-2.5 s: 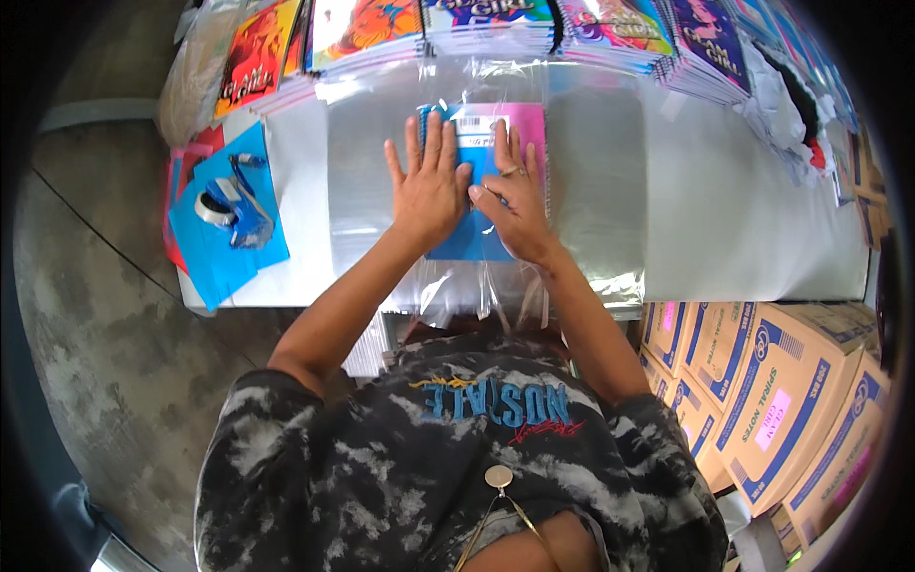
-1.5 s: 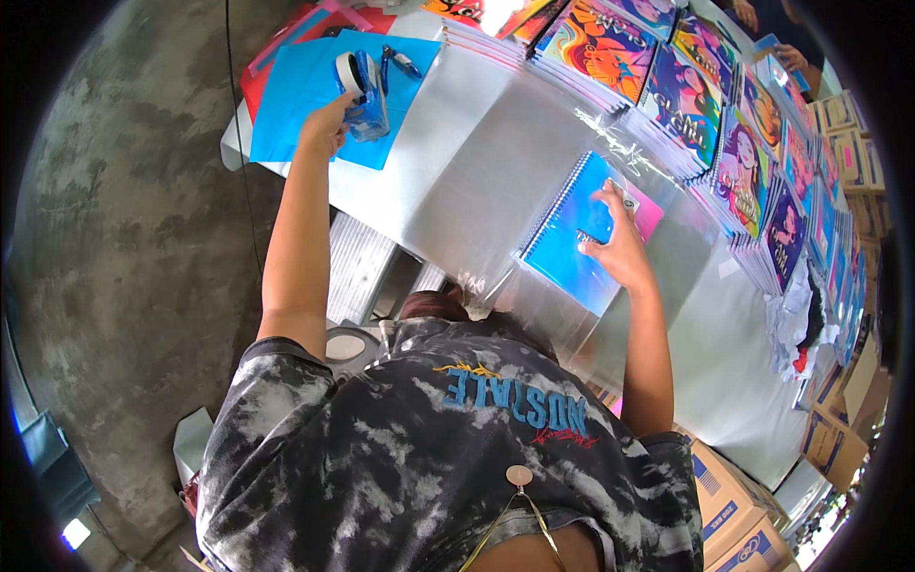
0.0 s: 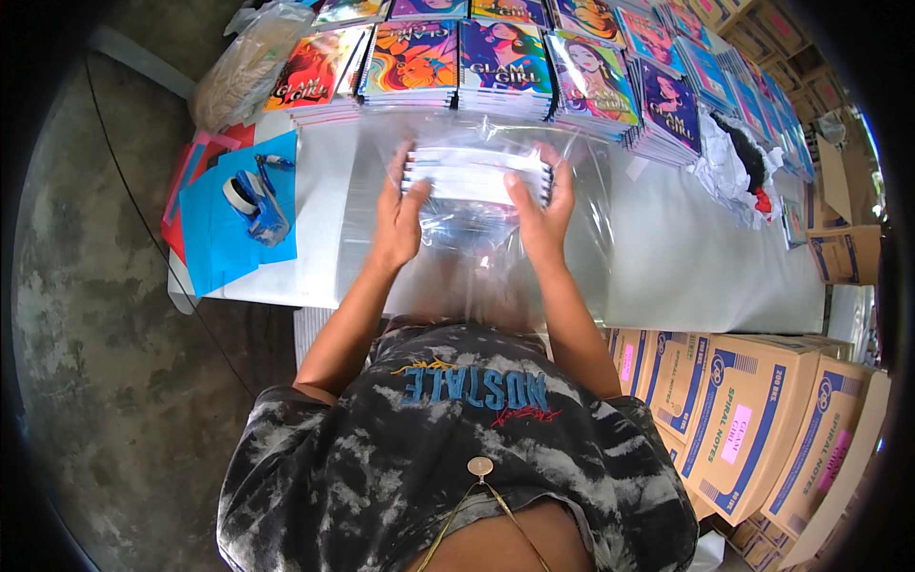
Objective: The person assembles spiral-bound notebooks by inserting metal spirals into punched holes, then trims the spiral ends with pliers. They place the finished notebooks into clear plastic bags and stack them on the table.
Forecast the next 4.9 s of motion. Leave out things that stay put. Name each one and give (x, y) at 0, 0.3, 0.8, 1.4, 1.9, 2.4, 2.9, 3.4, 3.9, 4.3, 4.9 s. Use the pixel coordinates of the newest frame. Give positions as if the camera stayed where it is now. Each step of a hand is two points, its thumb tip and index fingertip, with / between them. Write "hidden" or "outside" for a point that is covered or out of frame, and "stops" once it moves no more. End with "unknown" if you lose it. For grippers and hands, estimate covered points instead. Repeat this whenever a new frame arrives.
bundle of spiral notebooks: (476, 183) (470, 179) (472, 186) (470, 180) (458, 189) (464, 183) (462, 188) (460, 180) (446, 186) stops
clear plastic wrapper: (476, 193) (475, 182) (485, 186) (468, 191) (454, 201) (461, 194) (457, 196) (463, 189) (446, 182) (453, 173) (451, 187)
left hand: (425, 183)/(409, 149) (477, 207)/(468, 172) (463, 70)/(468, 62) (375, 217)/(379, 194) (251, 215)/(258, 226) (350, 188)/(371, 202) (505, 255)/(501, 273) (433, 202)/(411, 161) (266, 128)/(282, 98) (422, 199)/(405, 172) (442, 125)/(416, 78)
right hand: (510, 178)/(537, 147) (509, 173)/(538, 142) (478, 201)/(472, 173) (487, 202)/(480, 200) (490, 197)/(490, 204) (491, 201)/(490, 211) (453, 192)/(459, 111) (484, 213)/(510, 148) (616, 112)/(609, 79) (488, 145)/(513, 125) (459, 211)/(452, 178)

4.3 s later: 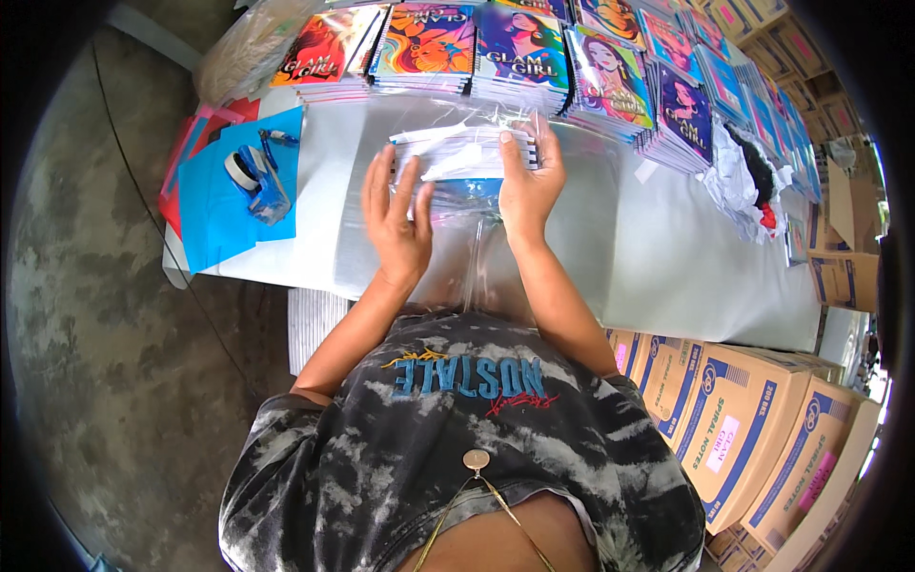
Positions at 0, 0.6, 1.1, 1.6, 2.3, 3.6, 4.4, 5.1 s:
bundle of spiral notebooks: (465, 166) (460, 171) (456, 172) (458, 175) (455, 170) (696, 259) (720, 268) (720, 268)
clear plastic wrapper: (465, 160) (462, 174) (456, 175) (457, 185) (457, 177) (696, 259) (720, 268) (720, 268)
dark purple notebook with blue-pink back: (683, 112) (683, 112) (683, 112) (683, 112) (683, 112) (683, 112) (677, 105) (530, 203)
green-cover spiral notebook: (612, 79) (612, 79) (612, 79) (612, 79) (612, 79) (612, 79) (385, 26) (461, 197)
left hand: (430, 184)/(414, 155) (458, 110)/(434, 60) (434, 214)/(453, 195) (248, 194)/(254, 207) (471, 198)/(467, 232) (502, 170)/(504, 149) (349, 86)/(360, 73) (437, 86)/(429, 37)
right hand: (502, 134)/(528, 115) (467, 199)/(463, 165) (477, 194)/(472, 193) (479, 196)/(481, 203) (482, 195)/(476, 170) (696, 300)/(719, 283) (684, 151)/(681, 147) (486, 41)/(523, 34)

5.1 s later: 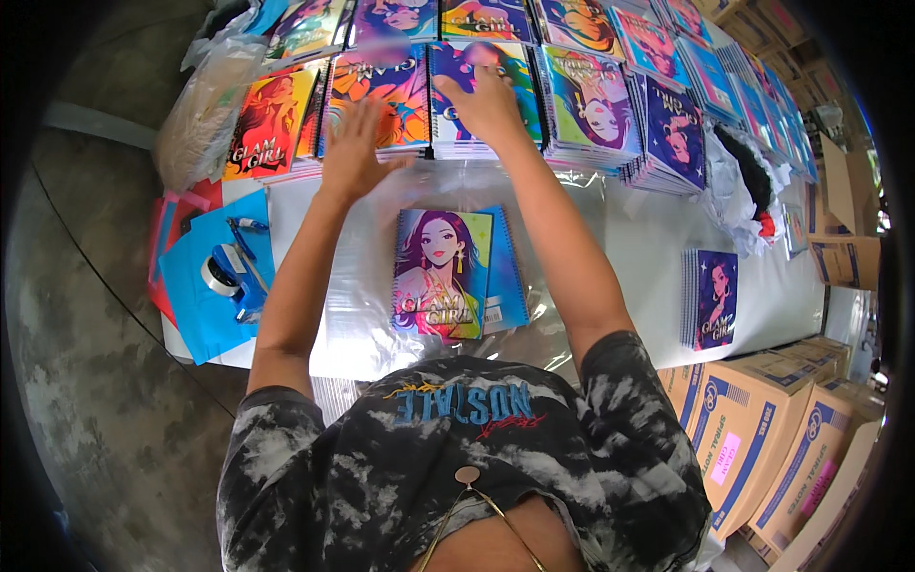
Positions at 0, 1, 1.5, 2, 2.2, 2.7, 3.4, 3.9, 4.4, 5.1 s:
orange and purple spiral notebook: (380, 100) (461, 277) hidden hidden hidden hidden hidden hidden hidden hidden
blue and teal spiral notebook: (483, 97) (682, 156) (452, 282) (452, 282) (452, 282) hidden hidden hidden hidden hidden
red and yellow spiral notebook: (272, 122) (379, 225) (391, 273) (391, 273) (391, 273) hidden hidden hidden hidden hidden
pale yellow-green spiral notebook: (309, 27) (309, 27) (309, 27) (309, 10) (228, 171) hidden hidden hidden hidden hidden
purple, pink and yellow spiral notebook: (485, 19) (485, 19) (485, 19) (484, 14) (471, 57) (426, 238) (440, 262) hidden hidden hidden
violet starry spiral notebook: (395, 20) (395, 20) (395, 20) (395, 20) (395, 20) (395, 20) outside (426, 276) hidden hidden
orange-brown spiral notebook: (575, 23) (575, 23) (575, 23) (575, 23) (575, 23) (575, 23) (592, 35) (579, 28) (441, 278) hidden
dark purple notebook with blue-pink back: (673, 132) (673, 132) (673, 132) (673, 132) (673, 132) (673, 132) (673, 132) (675, 131) (678, 131) (470, 232)
left hand: (399, 152)/(380, 99) (409, 288)/(409, 243) (315, 142)/(308, 116) (293, 16)/(268, 13) (320, 177)/(324, 183) (319, 107)/(295, 96) outside (361, 265)/(360, 227) (464, 293)/(455, 251) (400, 271)/(377, 242)
right hand: (444, 93)/(487, 72) (668, 222)/(683, 202) (525, 151)/(514, 136) (443, 27)/(482, 9) (474, 20)/(475, 17) (481, 225)/(454, 218) (592, 56)/(643, 51) (620, 25)/(623, 19) (645, 97)/(656, 95) (515, 291)/(512, 234)

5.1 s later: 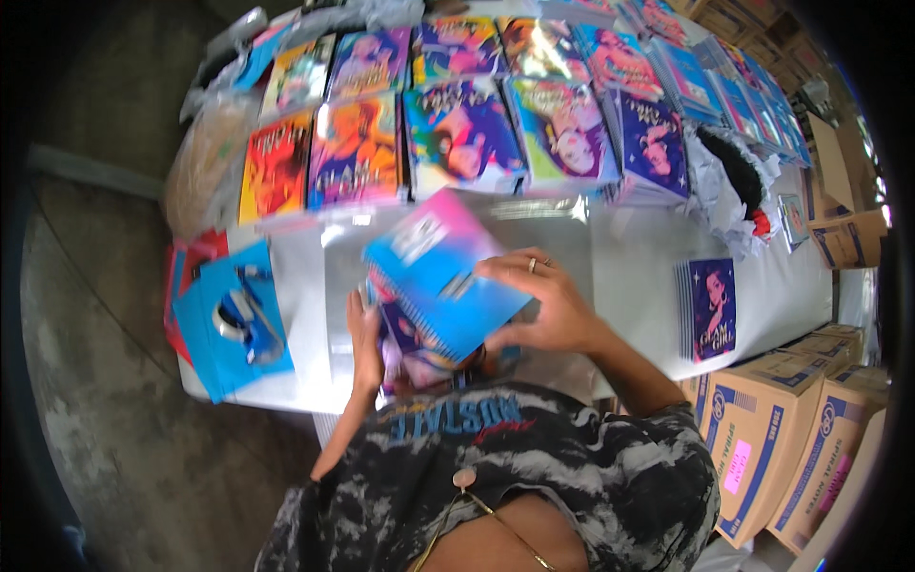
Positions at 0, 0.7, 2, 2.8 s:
dark purple notebook with blue-pink back: (446, 275) (436, 374) (459, 370) (452, 290)
left hand: (391, 311)/(370, 284) (411, 369)/(348, 304) (421, 359)/(424, 340) (419, 298)/(389, 273)
right hand: (493, 327)/(486, 273) (469, 390)/(489, 315) (489, 347)/(493, 315) (491, 284)/(518, 274)

